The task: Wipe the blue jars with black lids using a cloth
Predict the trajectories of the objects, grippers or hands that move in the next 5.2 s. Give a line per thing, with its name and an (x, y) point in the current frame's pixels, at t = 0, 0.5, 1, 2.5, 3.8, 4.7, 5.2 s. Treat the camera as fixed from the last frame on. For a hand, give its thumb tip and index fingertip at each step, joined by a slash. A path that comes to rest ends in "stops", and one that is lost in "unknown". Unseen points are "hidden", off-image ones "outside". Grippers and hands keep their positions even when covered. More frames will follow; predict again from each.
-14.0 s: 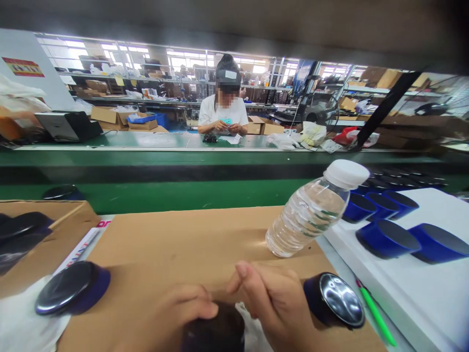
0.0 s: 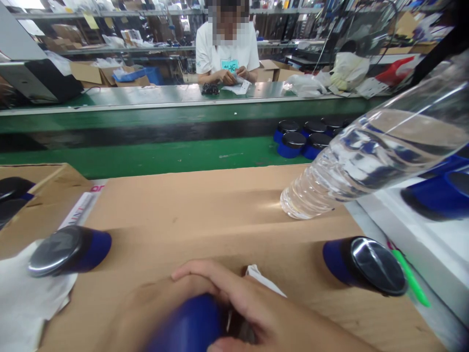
blue jar with black lid: (187, 330) (189, 326) (186, 324) (194, 317) (192, 300) (210, 299) (212, 314)
right hand: outside/(170, 291) (194, 316)/(165, 301) (187, 338)/(175, 272) (221, 258)/(176, 251) outside/(194, 231) (216, 262)/(197, 241) (220, 303)/(174, 271)

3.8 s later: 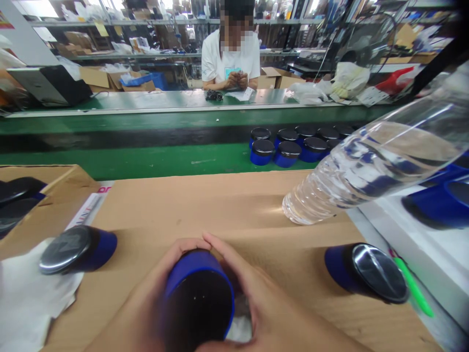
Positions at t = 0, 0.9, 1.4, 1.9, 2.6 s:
blue jar with black lid: (198, 300) (216, 299) (220, 312) (251, 281) (319, 276)
left hand: (186, 295)/(207, 251) (226, 323)/(204, 264) unknown
right hand: outside/(199, 233) (223, 263)/(201, 243) (230, 299)/(181, 271) (256, 224)/(207, 253) (274, 294)/(299, 243)

